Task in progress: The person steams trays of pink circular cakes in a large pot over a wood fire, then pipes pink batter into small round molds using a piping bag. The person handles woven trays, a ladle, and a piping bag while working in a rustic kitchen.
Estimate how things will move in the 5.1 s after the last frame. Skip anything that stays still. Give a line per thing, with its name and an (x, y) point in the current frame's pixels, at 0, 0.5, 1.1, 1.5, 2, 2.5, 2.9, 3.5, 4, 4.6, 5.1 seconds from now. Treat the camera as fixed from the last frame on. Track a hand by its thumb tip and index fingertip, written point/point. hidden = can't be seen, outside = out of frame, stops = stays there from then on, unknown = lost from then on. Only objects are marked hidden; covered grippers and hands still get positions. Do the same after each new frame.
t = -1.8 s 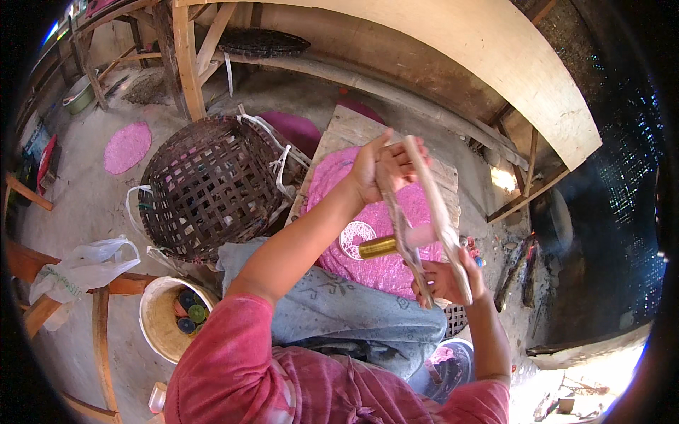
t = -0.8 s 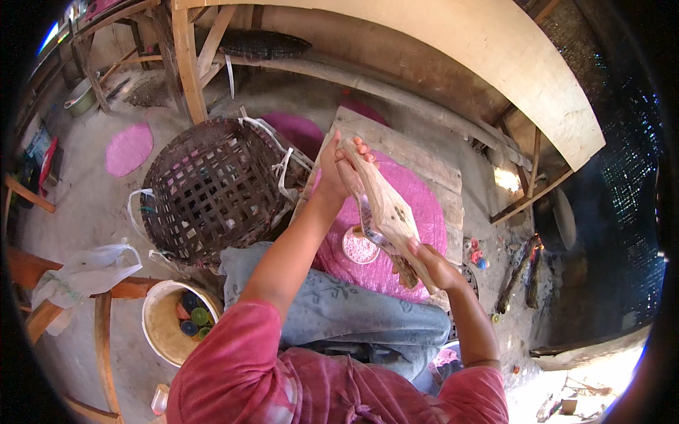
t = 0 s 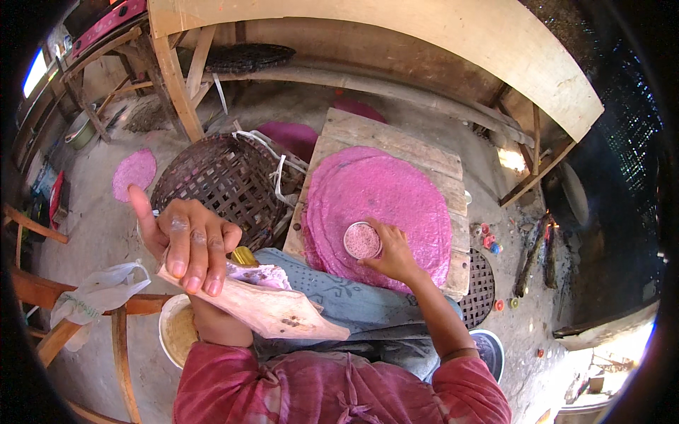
wooden dough press with brass cylinder: (265, 302) (310, 295) (430, 225) (421, 226) (424, 245) (423, 241) (400, 230) (360, 283) (458, 218) (449, 224) (443, 239)
white ring mold: (363, 241) (394, 257) (394, 258) (394, 258) (394, 258) (394, 258) (394, 258) (427, 246) (425, 251) stops
left hand: (133, 184)/(174, 280) (193, 143)/(225, 228) (368, 144)/(395, 155) (369, 153)/(386, 163) (372, 176)/(392, 186) (369, 165)/(388, 178) (330, 125)/(349, 159) (287, 115)/(307, 199) (406, 124)/(431, 147) (399, 159)/(416, 170) (394, 174)/(413, 184)
right hand: (363, 261)/(371, 218) (393, 280)/(404, 237) (465, 235)/(436, 261) (454, 237)/(434, 261) (458, 258)/(441, 287) (450, 255)/(439, 283) (436, 244)/(420, 255) (444, 243)/(443, 244) (486, 229)/(454, 254) (473, 229)/(463, 263) (467, 246)/(456, 278)

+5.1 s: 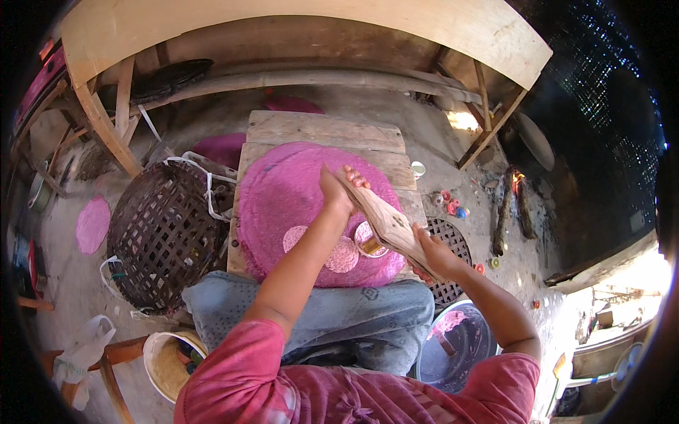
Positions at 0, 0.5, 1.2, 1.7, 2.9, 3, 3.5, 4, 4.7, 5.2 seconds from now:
wooden dough press with brass cylinder: (389, 223) (399, 216) (402, 206) (323, 165) (199, 198) (199, 198) (198, 201) (170, 186) (361, 251) (351, 310)
white ring mold: (372, 238) (372, 238) (372, 238) (371, 239) (372, 240) (373, 239) (358, 218) (282, 212) stops
left hand: (324, 164)/(345, 170) (336, 157)/(355, 163) (341, 145)/(347, 154) (205, 98)/(235, 126) (68, 195)/(106, 205) (68, 196)/(105, 206) (64, 205)/(104, 211) (62, 242)/(99, 222) (369, 298)/(374, 270) (376, 308)/(370, 300)
right hand: (417, 224)/(414, 260) (427, 218)/(424, 253) (434, 209)/(395, 221) (384, 232)/(376, 225) (394, 232)/(396, 232) (395, 233)/(396, 232) (378, 213)/(379, 211) (301, 200)/(304, 198) (386, 286)/(394, 280) (382, 300)/(356, 273)

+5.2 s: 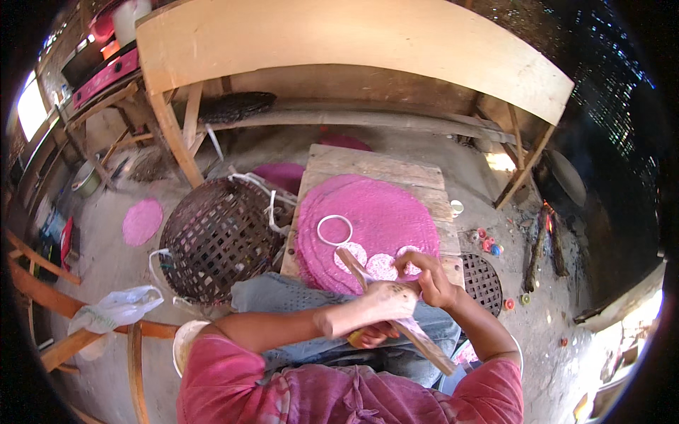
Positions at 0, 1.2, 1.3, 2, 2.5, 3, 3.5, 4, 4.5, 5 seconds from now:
wooden dough press with brass cylinder: (387, 307) (330, 207) (325, 202) (226, 226) hidden hidden hidden (194, 219) stops
narrow wooden spatula: hidden hidden hidden (466, 371) (446, 365) (485, 303) (461, 362) (464, 358) (448, 363) (457, 349)
blue plastic basin: (477, 364) (477, 364) (477, 364) (477, 364) (491, 375) (475, 365) (464, 367) stops
left hand: (409, 314)/(404, 307) (303, 187)/(308, 182) (284, 184)/(292, 177) (206, 206)/(223, 183) unknown
right hand: (415, 288)/(396, 271) (473, 340)/(471, 340) (466, 354)/(468, 357) (453, 393)/(460, 398) (425, 389)/(438, 390) (458, 310)/(462, 321) (451, 375)/(455, 373) (463, 367)/(464, 358) (450, 379)/(449, 369) (460, 359)/(458, 356)

